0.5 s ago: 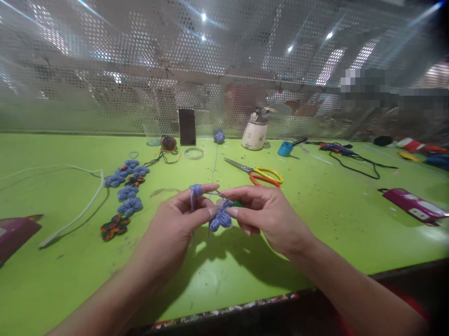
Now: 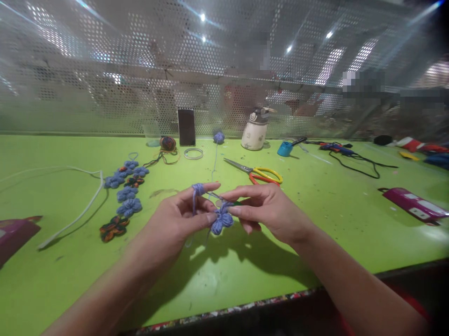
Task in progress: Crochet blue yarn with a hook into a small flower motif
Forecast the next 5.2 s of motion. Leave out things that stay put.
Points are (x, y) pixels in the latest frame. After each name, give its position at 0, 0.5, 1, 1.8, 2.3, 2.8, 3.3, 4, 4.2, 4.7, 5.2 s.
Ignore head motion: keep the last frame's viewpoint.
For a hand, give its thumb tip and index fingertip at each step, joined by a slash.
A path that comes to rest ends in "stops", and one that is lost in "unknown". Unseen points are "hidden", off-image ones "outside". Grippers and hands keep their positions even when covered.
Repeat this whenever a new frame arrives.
blue crocheted flower motif: (222, 219) (221, 226) (221, 225) (209, 209) (205, 215) (204, 216) (213, 215) (209, 214) (213, 215) (214, 218) (214, 221)
crochet hook with green handle: (234, 203) (235, 216) (228, 218) (223, 207) (214, 210) (218, 216) (230, 209) (229, 208) (231, 205) (231, 208) (231, 210)
left hand: (222, 212)/(219, 186) (222, 216)/(225, 197) (224, 215)/(225, 200) (214, 203)/(211, 184) (208, 208)/(210, 196) (206, 213)/(195, 214) (217, 210)/(209, 174) (210, 210)/(211, 190) (217, 211)/(217, 183) (223, 208)/(217, 187) (221, 213)/(218, 187)
right hand: (226, 212)/(216, 201) (244, 217)/(224, 219) (248, 214)/(222, 219) (223, 212)/(208, 204) (243, 213)/(211, 207) (236, 216)/(208, 212) (230, 215)/(213, 206) (226, 217)/(212, 206) (227, 214)/(214, 203) (226, 214)/(214, 205) (224, 217)/(213, 207)

